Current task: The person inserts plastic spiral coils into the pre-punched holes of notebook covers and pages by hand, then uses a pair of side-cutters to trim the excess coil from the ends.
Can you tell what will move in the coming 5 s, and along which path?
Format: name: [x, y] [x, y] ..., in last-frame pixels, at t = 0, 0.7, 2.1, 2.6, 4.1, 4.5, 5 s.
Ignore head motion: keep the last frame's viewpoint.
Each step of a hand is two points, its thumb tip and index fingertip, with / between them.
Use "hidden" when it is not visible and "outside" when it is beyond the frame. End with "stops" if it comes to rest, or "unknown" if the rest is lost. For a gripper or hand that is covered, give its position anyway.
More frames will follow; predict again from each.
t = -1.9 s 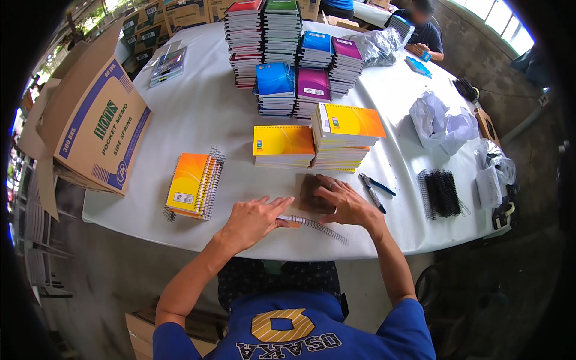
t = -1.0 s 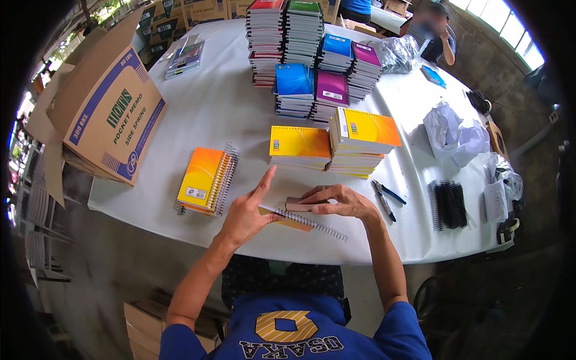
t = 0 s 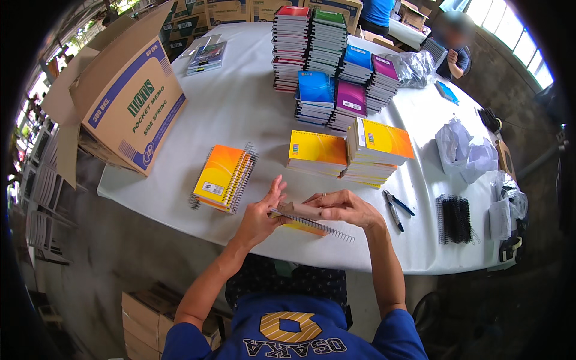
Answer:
brown rubbing pad: [301, 210] [304, 219] [349, 220] [349, 220] [322, 198] [330, 202] [330, 202]
blue-handled side-cutters: [396, 206] [396, 206] [396, 206] [396, 206] [396, 206] [396, 206] [339, 239]
yellow-orange notebook: [300, 224] [299, 228] [296, 228] [311, 231] [316, 219] [308, 221] [303, 202]
black spiral coil: [315, 226] [322, 234] [313, 228] [316, 229] [319, 218] [311, 217] [314, 204]
left hand: [291, 220]/[277, 172] [293, 226]/[280, 182] [283, 228]/[295, 205] [291, 235]/[301, 211] [295, 223]/[295, 205] [302, 229]/[310, 208] [303, 225]/[302, 200]
right hand: [319, 217]/[308, 207] [315, 231]/[305, 218] [301, 232]/[298, 223] [346, 216]/[340, 201] [326, 213]/[322, 199] [327, 219]/[326, 209] [332, 244]/[332, 229]

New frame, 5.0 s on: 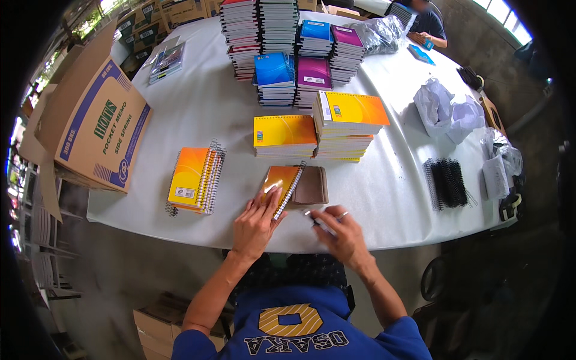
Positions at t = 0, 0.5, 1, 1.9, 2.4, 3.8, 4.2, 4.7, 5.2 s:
brown rubbing pad: [311, 185] [311, 185] [311, 185] [311, 185] [311, 185] [311, 185] [311, 185] [311, 185] [316, 203]
blue-handled side-cutters: [321, 224] [295, 235] [376, 190] stops
yellow-orange notebook: [280, 189] [279, 191] [190, 165] [189, 168] [186, 171] stops
yellow-orange notebook: [284, 130] [284, 130] [284, 130] [287, 135] [280, 214] [282, 210] [277, 211] [272, 214] [279, 214]
black spiral coil: [289, 191] [288, 195] [202, 159] [181, 169] [170, 175] stops
black spiral coil: hidden hidden hidden hidden hidden [393, 164] [325, 209] [312, 213] [328, 213]
left hand: [284, 214]/[278, 187] [281, 214]/[277, 187] [177, 186]/[167, 154] [204, 156]/[188, 132] [267, 222]/[275, 192] [295, 216]/[299, 183] [298, 216]/[300, 185] [307, 222]/[314, 192] [294, 219]/[295, 172]
right hand: [317, 229]/[314, 213] [299, 227]/[289, 230] [336, 186]/[342, 158] [300, 158]/[287, 138] [291, 222]/[292, 207] [386, 175]/[381, 164] [313, 209]/[312, 208] [314, 217]/[311, 206] [331, 207]/[312, 198]

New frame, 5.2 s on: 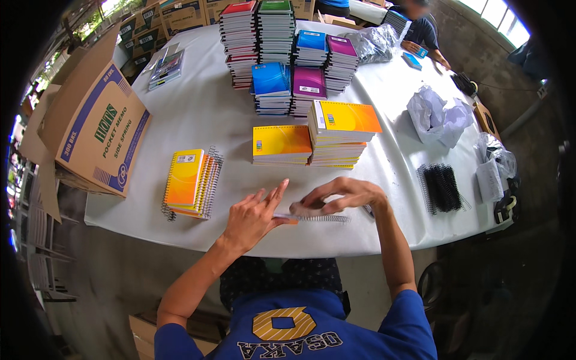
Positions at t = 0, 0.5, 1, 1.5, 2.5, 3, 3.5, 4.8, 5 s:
brown rubbing pad: [309, 209] [302, 201] [300, 194] [299, 195] [277, 193] [317, 192] stops
blue-handled side-cutters: [369, 210] [369, 210] [369, 210] [369, 210] [369, 210] [369, 210] [293, 227] [369, 181] [370, 186]
yellow-orange notebook: [273, 219] [274, 213] [277, 212] [274, 208] [275, 208] [254, 182] [270, 195] [182, 176] [182, 176]
black spiral coil: [320, 218] [319, 216] [312, 207] [307, 207] [288, 205] [259, 182] [280, 195] [208, 180] [198, 177]
left hand: [287, 224]/[288, 179] [285, 218]/[285, 173] [277, 214]/[277, 168] [275, 207]/[251, 160] [268, 210]/[244, 166] [257, 204]/[250, 175] [274, 218]/[268, 195] [239, 195]/[211, 154] [262, 135]/[241, 130]
right hand: [323, 212]/[305, 204] [319, 205]/[300, 198] [313, 198]/[298, 191] [306, 197]/[292, 193] [291, 196]/[281, 191] [326, 212]/[329, 177] [294, 242]/[289, 224] [374, 185]/[376, 172] [357, 184]/[359, 169]

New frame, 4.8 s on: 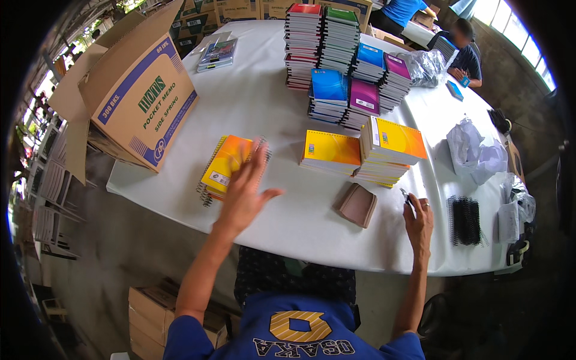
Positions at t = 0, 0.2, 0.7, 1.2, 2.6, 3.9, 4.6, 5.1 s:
brown rubbing pad: [357, 205] [357, 205] [357, 205] [357, 205] [357, 205] [357, 201] [345, 210] [347, 209]
yellow-orange notebook: [332, 148] [332, 148] [319, 149] [309, 221] [309, 219] [310, 221] [312, 218] [316, 219]
black spiral coil: hidden hidden hidden hidden [365, 225] [357, 234] [359, 228] [347, 224]
left hand: [283, 193]/[263, 147] [313, 138]/[290, 129] [310, 153]/[312, 143] [308, 221]/[287, 177] [336, 228]/[345, 202] [338, 237]/[353, 203] [321, 226]/[331, 183] [313, 223]/[320, 175]
right hand: [407, 207]/[411, 195] [392, 203]/[397, 189] [368, 209]/[387, 181] [324, 228]/[325, 222] [347, 228]/[350, 220] [360, 218]/[362, 200] [364, 221]/[348, 209] [359, 216]/[342, 209]

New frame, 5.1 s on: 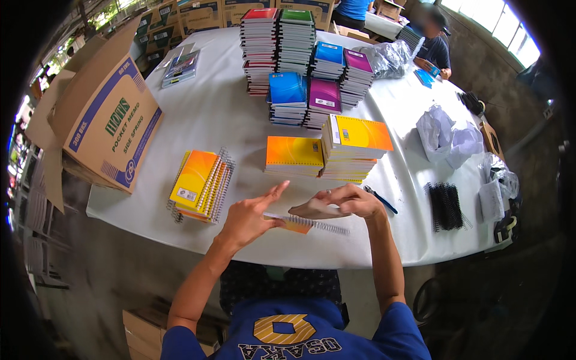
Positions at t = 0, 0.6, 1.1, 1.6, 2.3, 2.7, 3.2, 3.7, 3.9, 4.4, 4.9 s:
brown rubbing pad: [317, 210] [307, 209] [302, 211] [305, 201] [331, 205] stops
blue-handled side-cutters: [379, 199] [379, 199] [379, 199] [379, 199] [332, 237] [310, 238] [382, 200] [382, 205] stops
yellow-orange notebook: [288, 223] [286, 223] [286, 225] [283, 226] [288, 203] [289, 202] [210, 160] [188, 158] [188, 173] [201, 180] [198, 181]
black spiral coil: [319, 225] [317, 229] [306, 228] [293, 227] [299, 206] [300, 204] [215, 161] [179, 173] [170, 176] [183, 182] [181, 181]
left hand: [284, 227]/[286, 179] [286, 223]/[266, 174] [286, 226]/[265, 177] [280, 229]/[279, 195] [293, 225]/[287, 200] [291, 222]/[287, 198] [214, 185]/[207, 154] [152, 154]/[167, 120] [176, 151]/[179, 142] [194, 172]/[199, 159] [271, 215]/[258, 179]
right hand: [329, 216]/[311, 210] [325, 214]/[308, 208] [313, 215]/[301, 210] [317, 217]/[308, 205] [327, 245]/[324, 227] [306, 250]/[298, 235] [376, 206]/[374, 193] [201, 178]/[193, 152] [201, 195]/[195, 178] [217, 189]/[233, 166] [299, 171]/[292, 153]

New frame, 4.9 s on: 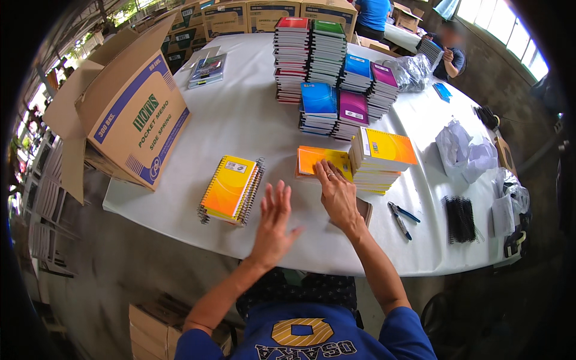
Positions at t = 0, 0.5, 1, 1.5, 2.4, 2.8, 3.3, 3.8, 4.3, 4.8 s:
brown rubbing pad: [362, 212] [362, 212] [362, 212] [362, 212] [362, 212] [362, 212] [362, 212] [342, 233] [342, 229] [341, 227]
yellow-orange notebook: [324, 163] [318, 231] [310, 238] [312, 238] [312, 236] [309, 235] [308, 237] [312, 241] stops
black spiral coil: hidden hidden hidden hidden [388, 227] [352, 240] [345, 245] [353, 246] [353, 247] [345, 239]
left hand: [300, 221]/[292, 187] [302, 239]/[315, 216] [329, 243]/[340, 215] [326, 241]/[340, 218] [328, 239]/[340, 212] [330, 240]/[342, 213] [333, 250]/[340, 225] [325, 246]/[336, 203] [318, 243]/[329, 202] [314, 240]/[323, 202]
right hand: [327, 181]/[322, 163] [335, 235]/[338, 216] [355, 237]/[357, 220] [447, 207]/[448, 205] [387, 230]/[383, 218] [349, 243]/[347, 235] [344, 245]/[347, 237] [358, 237]/[344, 230] [359, 236]/[342, 230] [350, 234]/[336, 227]

